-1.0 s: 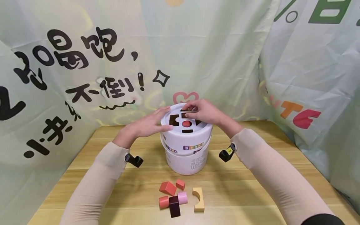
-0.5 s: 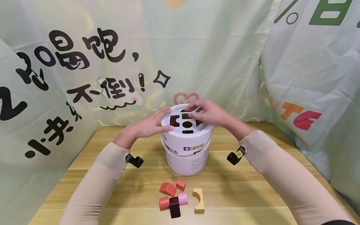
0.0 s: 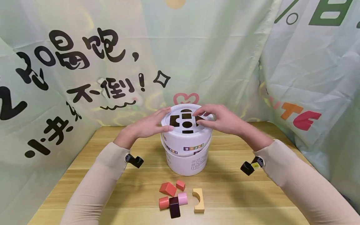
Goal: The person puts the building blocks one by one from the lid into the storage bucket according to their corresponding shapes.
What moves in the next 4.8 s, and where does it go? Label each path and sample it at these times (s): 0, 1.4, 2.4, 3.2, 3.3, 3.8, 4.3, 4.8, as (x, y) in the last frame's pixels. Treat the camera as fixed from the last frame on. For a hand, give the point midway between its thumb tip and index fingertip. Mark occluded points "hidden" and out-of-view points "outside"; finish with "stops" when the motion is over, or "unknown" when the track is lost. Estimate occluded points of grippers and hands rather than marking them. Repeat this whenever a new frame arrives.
yellow arch block: (200, 201) (200, 201) (200, 201) (206, 204) (206, 204) (202, 199) (195, 181) (188, 156)
right hand: (199, 120) (207, 181) (202, 201) (206, 207) (207, 207) (203, 199) (195, 182) (187, 156)

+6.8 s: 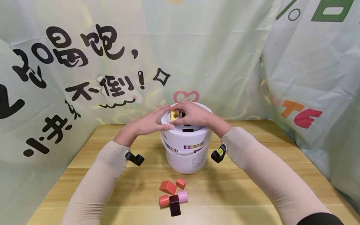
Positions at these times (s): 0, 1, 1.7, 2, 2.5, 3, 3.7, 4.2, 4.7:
small red rectangular block: (181, 183) (181, 183) (181, 183) (181, 183) (181, 183) (181, 183) (181, 184) (182, 183) (188, 181)
right hand: (174, 116) (175, 114) (184, 136) (193, 145) (196, 172) (191, 183) (182, 187) (183, 184) (190, 183)

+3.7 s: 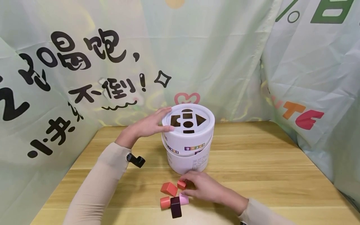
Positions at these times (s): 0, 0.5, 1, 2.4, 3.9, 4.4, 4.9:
small red rectangular block: (182, 185) (183, 185) (188, 182) (190, 125) hidden hidden hidden
right hand: (183, 189) (184, 186) (190, 184) (192, 124) (196, 134) (197, 160) (193, 184)

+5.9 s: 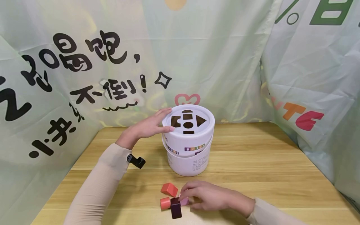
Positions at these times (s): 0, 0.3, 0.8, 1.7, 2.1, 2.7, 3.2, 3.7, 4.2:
pink half-cylinder block: (184, 201) (185, 203) (188, 199) (196, 173) (196, 166) (196, 143) (193, 122) (191, 105) (187, 102)
right hand: (188, 206) (186, 205) (190, 203) (195, 178) (195, 168) (197, 145) (196, 124) (191, 106) (188, 101)

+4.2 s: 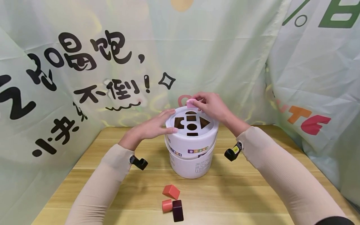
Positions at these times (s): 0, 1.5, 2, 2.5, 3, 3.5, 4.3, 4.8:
right hand: (192, 102) (193, 107) (196, 107) (202, 125) (199, 157) (188, 189) (182, 216) (182, 214)

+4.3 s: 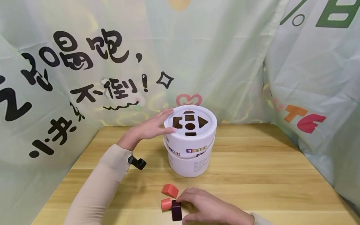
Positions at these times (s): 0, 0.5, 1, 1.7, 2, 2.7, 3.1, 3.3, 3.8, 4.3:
dark purple triangular block: (177, 210) (176, 211) (176, 214) (183, 213) (187, 206) (200, 173) (205, 157) (207, 142) (206, 121) (202, 119)
right hand: (181, 214) (181, 212) (174, 216) (180, 215) (187, 208) (203, 178) (208, 162) (210, 146) (209, 123) (206, 120)

